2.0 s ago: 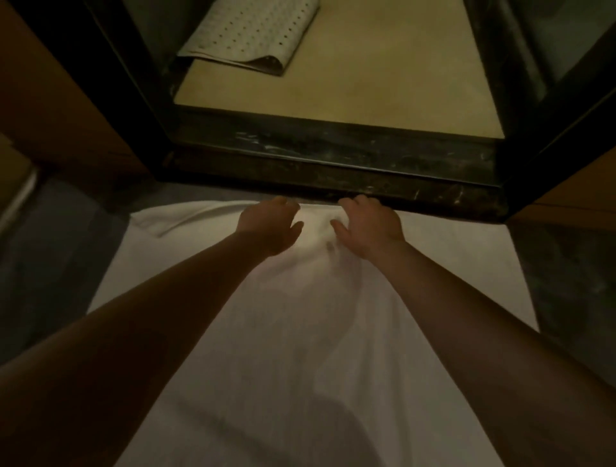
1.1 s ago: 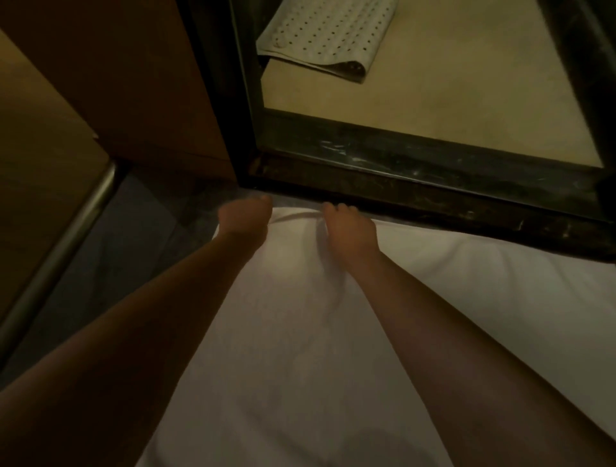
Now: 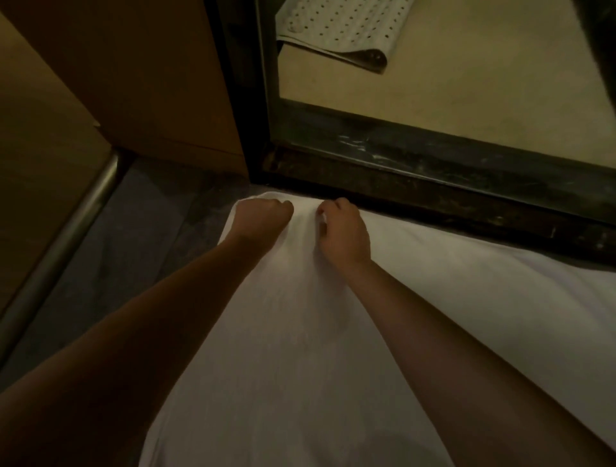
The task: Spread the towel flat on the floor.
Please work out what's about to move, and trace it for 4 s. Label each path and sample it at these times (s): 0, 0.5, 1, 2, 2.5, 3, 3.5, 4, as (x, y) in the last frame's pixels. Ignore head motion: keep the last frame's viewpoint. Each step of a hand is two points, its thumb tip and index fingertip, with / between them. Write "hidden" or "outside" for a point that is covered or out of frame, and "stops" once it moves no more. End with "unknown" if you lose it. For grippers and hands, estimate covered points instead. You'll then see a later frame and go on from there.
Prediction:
white towel: (395, 342) (385, 335) (401, 347) (419, 358) (419, 354) (422, 357) (424, 351) (424, 358)
left hand: (281, 222)/(283, 208) (290, 227)/(280, 196) (291, 224)/(287, 198) (605, 302)/(604, 283) (606, 304)/(594, 276) (615, 304)/(600, 287) (597, 313)/(599, 278) outside/(602, 290)
right hand: (321, 221)/(320, 207) (300, 234)/(310, 205) (357, 229)/(360, 207) (609, 311)/(610, 291) (604, 304)/(614, 277) outside/(610, 271) outside outside

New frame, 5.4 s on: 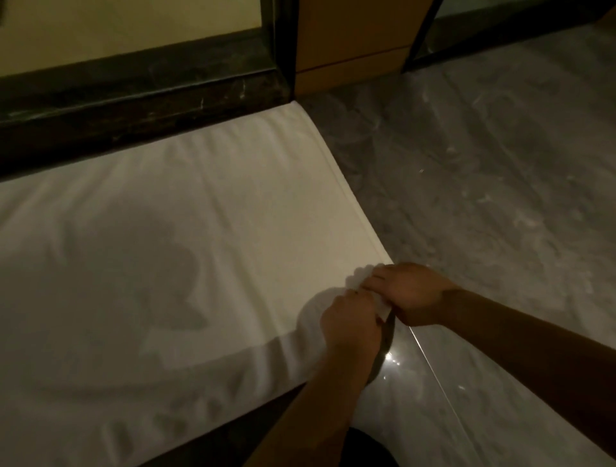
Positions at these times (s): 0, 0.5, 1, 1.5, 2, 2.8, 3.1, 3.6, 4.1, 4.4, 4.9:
white towel: (159, 279) (168, 276) (156, 277) (136, 294) (136, 294) (89, 319) (101, 316) (100, 318) (102, 318) (75, 315) (100, 274)
left hand: (372, 303)/(364, 297) (419, 333)/(392, 366) (389, 325)/(383, 318) (205, 194)/(185, 160) (17, 330)/outside outside outside outside outside outside outside
right hand: (389, 303)/(362, 286) (410, 325)/(386, 316) (393, 322)/(388, 310) (245, 194)/(246, 153) (74, 308)/(99, 268) outside outside outside outside outside outside

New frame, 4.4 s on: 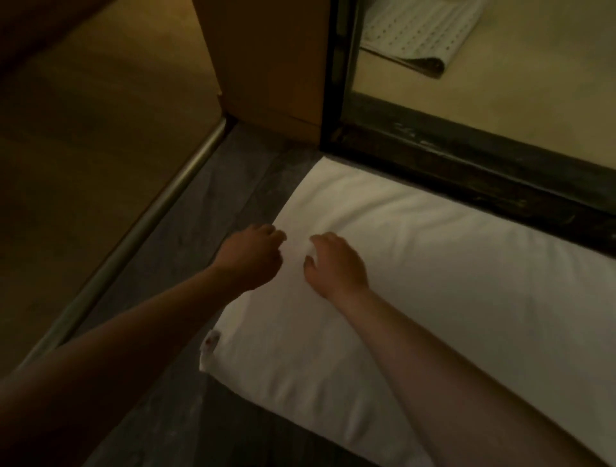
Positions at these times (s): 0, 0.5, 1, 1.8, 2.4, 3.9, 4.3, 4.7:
white towel: (433, 323) (419, 287) (410, 276) (417, 278) (431, 283) (448, 298) stops
left hand: (279, 247)/(287, 231) (336, 174)/(337, 163) (338, 178)/(335, 156) (344, 175)/(337, 157) (350, 186)/(344, 159) (416, 218)/(425, 193) (450, 237)/(453, 206) (514, 254)/(520, 230)
right hand: (305, 251)/(311, 232) (345, 188)/(354, 170) (331, 188)/(347, 165) (348, 192)/(367, 169) (358, 195)/(375, 172) (438, 220)/(451, 199) (484, 237)/(493, 216) (531, 254)/(544, 237)

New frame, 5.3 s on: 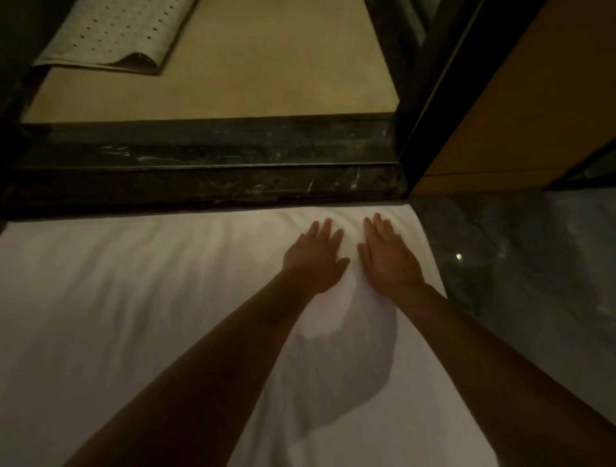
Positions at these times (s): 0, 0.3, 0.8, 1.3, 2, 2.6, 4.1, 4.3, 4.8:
white towel: (226, 337) (225, 336) (233, 332) (227, 331) (216, 340) (189, 391) (235, 380) (224, 390) (166, 431)
left hand: (347, 254)/(340, 220) (359, 251)/(348, 216) (366, 267)/(350, 212) (349, 253)/(338, 213) (302, 265)/(294, 224) (330, 323)/(307, 273) outside outside outside/(334, 425)
right hand: (360, 240)/(369, 215) (371, 238)/(385, 210) (381, 231)/(404, 203) (383, 229)/(394, 200) (320, 245)/(326, 212) (347, 307)/(361, 262) outside outside outside/(375, 436)

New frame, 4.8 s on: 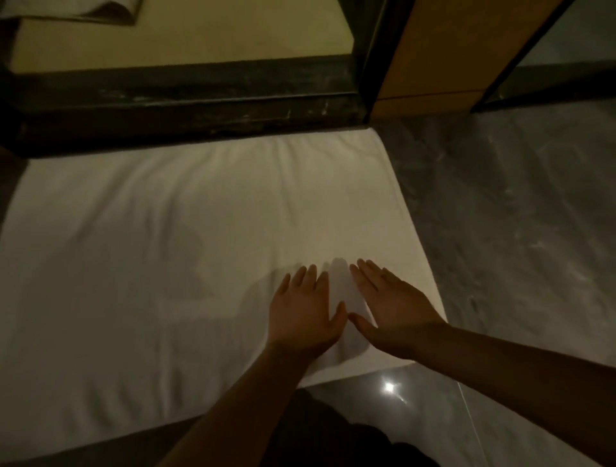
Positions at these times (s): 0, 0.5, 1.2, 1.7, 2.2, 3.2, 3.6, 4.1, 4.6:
white towel: (207, 274) (207, 274) (207, 274) (166, 282) (157, 281) (215, 261) (214, 268) stops
left hand: (345, 298)/(324, 264) (229, 306)/(216, 269) (91, 370)/(83, 327) (25, 447)/(18, 410) outside/(16, 405) (199, 411)/(218, 363) (203, 424)/(218, 376) (243, 400)/(251, 374) (278, 338)/(277, 292)
right hand: (346, 310)/(352, 259) (231, 317)/(240, 264) (85, 374)/(103, 315) outside/(7, 408) (14, 462)/(31, 390) (213, 408)/(226, 350) (240, 432)/(258, 377) (286, 374)/(293, 350) (312, 336)/(327, 292)

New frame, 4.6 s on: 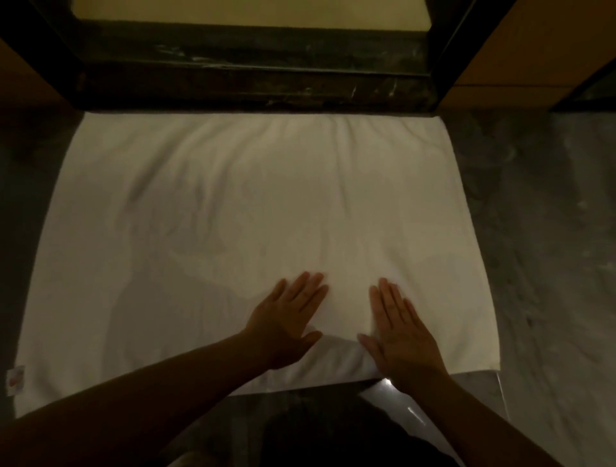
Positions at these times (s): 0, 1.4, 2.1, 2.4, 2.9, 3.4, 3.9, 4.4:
white towel: (260, 246) (267, 239) (270, 234) (279, 231) (276, 235) (274, 230) (277, 222) (276, 218)
left hand: (323, 328)/(327, 281) (411, 352)/(438, 292) (431, 293)/(440, 232) (429, 318)/(454, 260) (381, 211)/(375, 163) (337, 167)/(320, 130) (233, 138)/(218, 113) (166, 144)/(153, 118)
right hand: (358, 331)/(376, 287) (430, 249)/(439, 220) (411, 150)/(425, 127) (409, 136)/(422, 114) (393, 138)/(402, 113) (378, 133)/(391, 109) (255, 142)/(260, 112) (189, 141)/(193, 109)

